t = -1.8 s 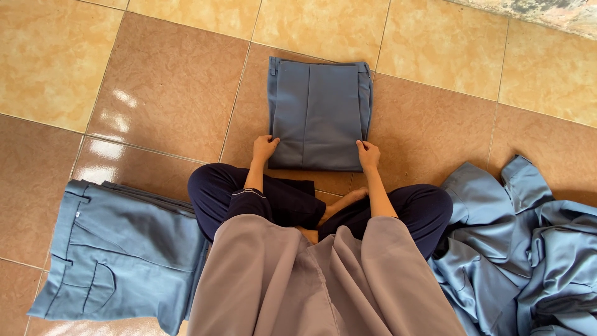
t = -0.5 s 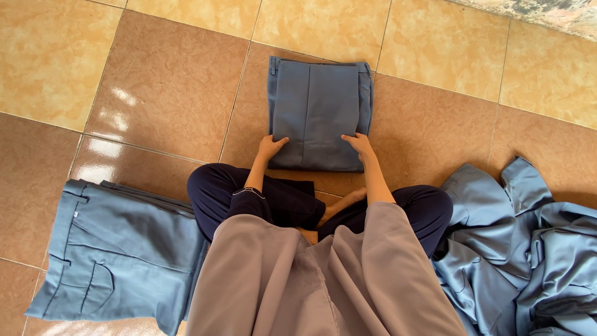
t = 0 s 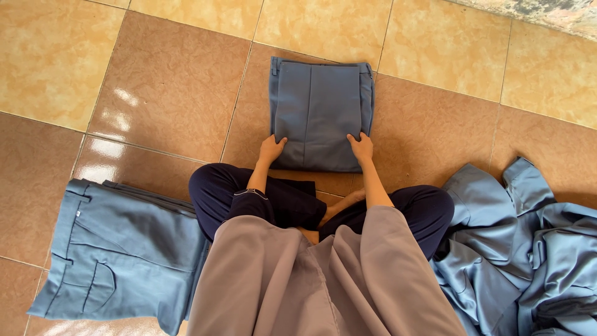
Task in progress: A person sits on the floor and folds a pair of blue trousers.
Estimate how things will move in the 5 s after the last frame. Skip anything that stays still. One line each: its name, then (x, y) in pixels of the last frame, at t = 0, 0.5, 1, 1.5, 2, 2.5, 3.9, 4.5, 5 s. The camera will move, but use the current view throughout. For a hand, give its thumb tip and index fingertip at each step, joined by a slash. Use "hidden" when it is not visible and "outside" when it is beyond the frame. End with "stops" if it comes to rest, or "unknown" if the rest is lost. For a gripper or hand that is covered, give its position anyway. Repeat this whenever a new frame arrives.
folded blue trousers: (321, 116) (320, 115) (349, 110) (352, 113) (347, 114) (330, 122) (319, 117) stops
left hand: (287, 138)/(278, 138) (309, 141)/(297, 128) (345, 128)/(339, 125) (297, 117)/(299, 122) (299, 133)/(296, 126) (283, 127)/(275, 125) (262, 121)/(266, 129) (266, 127)/(265, 128) (266, 139)/(265, 137)
right hand: (349, 134)/(361, 134) (349, 141)/(363, 135) (350, 122)/(358, 105) (302, 149)/(304, 137) (376, 141)/(390, 134) (368, 138)/(372, 136) (366, 134)/(367, 134) (369, 135)/(371, 135) (364, 148)/(366, 147)

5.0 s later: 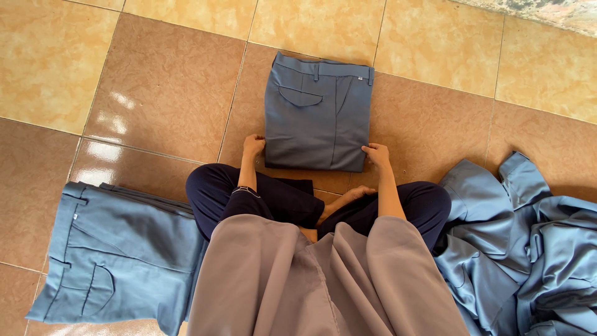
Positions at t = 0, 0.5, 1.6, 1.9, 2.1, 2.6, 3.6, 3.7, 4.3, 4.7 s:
folded blue trousers: (317, 115) (319, 112) (320, 113) (318, 114) (318, 124) (319, 124) (292, 117) (274, 123) (169, 195) (122, 257)
left hand: (264, 140)/(263, 138) (267, 151)/(265, 147) (264, 127)/(263, 133) (278, 136)/(267, 132) (283, 140)/(274, 132) (277, 123)/(270, 129) (236, 138)/(232, 138) (219, 149)/(215, 151) (134, 273)/(142, 266) outside/(103, 331)
right hand: (362, 148)/(364, 147) (362, 158)/(365, 152) (364, 136)/(371, 134) (352, 141)/(360, 133) (354, 144)/(357, 137) (355, 127)/(359, 131) (344, 123)/(352, 114) (327, 123)/(335, 112) (221, 159)/(219, 143) (156, 208)/(153, 190)

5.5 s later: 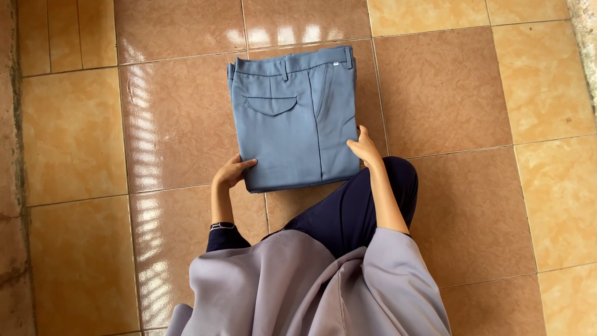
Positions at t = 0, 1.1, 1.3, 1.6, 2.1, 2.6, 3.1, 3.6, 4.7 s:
left hand: (255, 162)/(249, 152) (242, 108)/(236, 110) (242, 109)/(237, 108) (244, 106)/(239, 107) (255, 147)/(253, 150) (234, 143)/(246, 146) (246, 152)/(249, 150) (250, 163)/(253, 162) (300, 134)/(285, 114)
right hand: (349, 142)/(361, 127) (342, 112)/(353, 108) (348, 110)/(352, 106) (355, 108)/(359, 107) (354, 115)/(354, 113) (352, 120)/(360, 118) (352, 124)/(355, 126) (349, 137)/(354, 135) (310, 136)/(317, 112)

